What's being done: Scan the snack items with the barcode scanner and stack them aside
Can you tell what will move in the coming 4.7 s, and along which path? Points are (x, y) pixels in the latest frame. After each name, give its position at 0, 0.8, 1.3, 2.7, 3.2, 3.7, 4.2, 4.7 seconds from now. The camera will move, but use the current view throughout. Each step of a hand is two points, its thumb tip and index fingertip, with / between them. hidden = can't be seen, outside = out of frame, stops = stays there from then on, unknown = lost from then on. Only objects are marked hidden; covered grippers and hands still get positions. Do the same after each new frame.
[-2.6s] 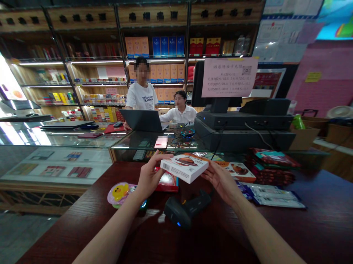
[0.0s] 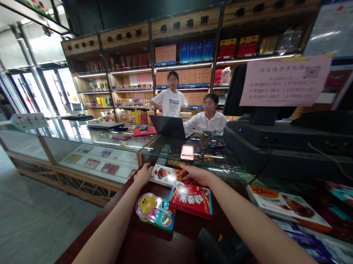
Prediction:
white and orange Dove box: (287, 206) (287, 206) (287, 206) (272, 199) (276, 200) (273, 198) (265, 197) (266, 198)
left hand: (151, 167)/(149, 165) (151, 167)/(150, 167) (159, 164)/(158, 162) (242, 193)/(237, 186) (266, 209)/(262, 189) (273, 218)/(262, 196) (256, 209)/(241, 189) (247, 207)/(248, 193)
right hand: (180, 164)/(180, 176) (178, 164)/(178, 177) (190, 161)/(187, 173) (282, 193)/(274, 194) (294, 202)/(289, 199) (294, 202)/(288, 196) (294, 205)/(293, 202) (294, 207)/(294, 209)

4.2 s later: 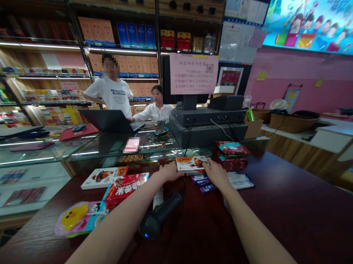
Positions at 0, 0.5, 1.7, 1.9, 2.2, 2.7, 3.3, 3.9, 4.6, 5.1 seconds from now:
black barcode scanner: (157, 218) (157, 218) (157, 218) (157, 218) (157, 218) (157, 218) (157, 218) (157, 218) (155, 219) (162, 188)
white and orange Dove box: (192, 164) (193, 164) (156, 160) (151, 159) (145, 163) (140, 167) (123, 168) stops
left hand: (184, 175)/(177, 164) (179, 176)/(181, 165) (133, 170)/(138, 160) (128, 172)/(133, 161) (123, 172)/(128, 165) (119, 172)/(123, 166) stops
right hand: (204, 163)/(206, 161) (205, 164)/(207, 165) (176, 169)/(176, 160) (172, 165)/(172, 157) (167, 163)/(165, 157) (163, 163)/(160, 162) (161, 162)/(159, 160) (166, 191)/(163, 186) (170, 218)/(150, 208) (167, 199)/(160, 183)

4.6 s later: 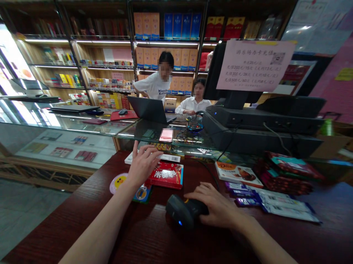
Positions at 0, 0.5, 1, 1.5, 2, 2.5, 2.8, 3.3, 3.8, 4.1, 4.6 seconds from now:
black barcode scanner: (185, 210) (196, 184) (197, 182) (199, 182) (193, 206) stops
white and orange Dove box: (165, 156) (166, 156) (165, 156) (166, 156) (166, 157) (166, 157) (165, 157) (167, 155) (172, 156) (173, 157) (176, 155)
right hand: (203, 216)/(184, 199) (204, 196)/(196, 179) (204, 196)/(198, 180) (206, 195)/(199, 180) (207, 221)/(194, 199) (209, 224)/(194, 197) (206, 178)/(200, 170) (200, 159)/(197, 158) (197, 154)/(190, 155) (198, 155)/(190, 156) (199, 154)/(194, 156)

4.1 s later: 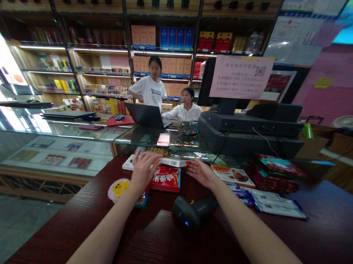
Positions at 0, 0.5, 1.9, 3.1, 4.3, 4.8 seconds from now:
white and orange Dove box: (171, 161) (173, 159) (143, 152) (142, 158) stops
left hand: (159, 162)/(161, 157) (156, 160)/(159, 156) (122, 155)/(125, 155) (124, 159)/(128, 157) (123, 161)/(126, 158) (135, 154)/(138, 151)
right hand: (194, 158)/(187, 160) (195, 157)/(191, 160) (156, 160)/(157, 152) (146, 160)/(155, 164) (144, 162)/(150, 165) unknown

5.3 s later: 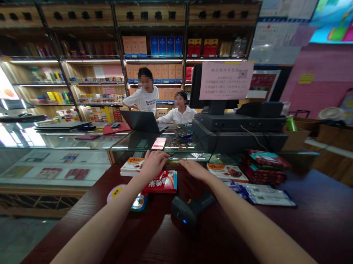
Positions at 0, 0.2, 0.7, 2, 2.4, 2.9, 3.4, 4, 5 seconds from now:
white and orange Dove box: (227, 172) (227, 172) (227, 172) (223, 171) (221, 171) (221, 171) (216, 163) (199, 163) (167, 159)
left hand: (166, 158)/(169, 158) (177, 160)/(180, 160) (199, 169)/(201, 169) (218, 179)/(217, 176) (214, 178)/(212, 176) (211, 179)/(213, 170) (200, 168)/(206, 154) (181, 165)/(186, 153) (151, 161)/(154, 157)
right hand: (179, 160)/(179, 168) (191, 162)/(190, 171) (218, 167)/(215, 170) (230, 171)/(228, 170) (231, 173)/(233, 170) (232, 171)/(234, 169) (227, 170)/(226, 164) (210, 170)/(213, 166) (185, 163)/(184, 155)

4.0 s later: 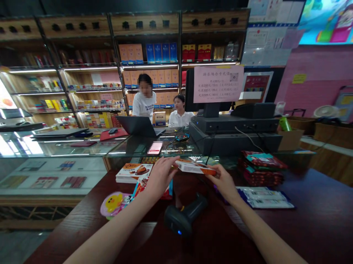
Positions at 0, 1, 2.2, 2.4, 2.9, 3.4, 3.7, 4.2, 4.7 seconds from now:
black barcode scanner: (184, 218) (184, 218) (183, 220) (182, 219) (184, 202) (185, 186) (187, 185) (185, 201) (177, 219)
white and orange Dove box: (194, 166) (160, 164) (152, 169) stops
left hand: (175, 170)/(180, 158) (145, 167)/(148, 163) (144, 171)/(148, 167) (144, 172)/(148, 168) (146, 173)/(150, 167) (149, 172)/(152, 165) stops
right hand: (206, 174)/(208, 170) (180, 168)/(179, 159) (198, 224)/(181, 201) (197, 222)/(179, 204) (194, 209)/(183, 192) (191, 196)/(186, 184) (192, 196)/(189, 184) (195, 215)/(185, 195) (192, 231)/(180, 214)

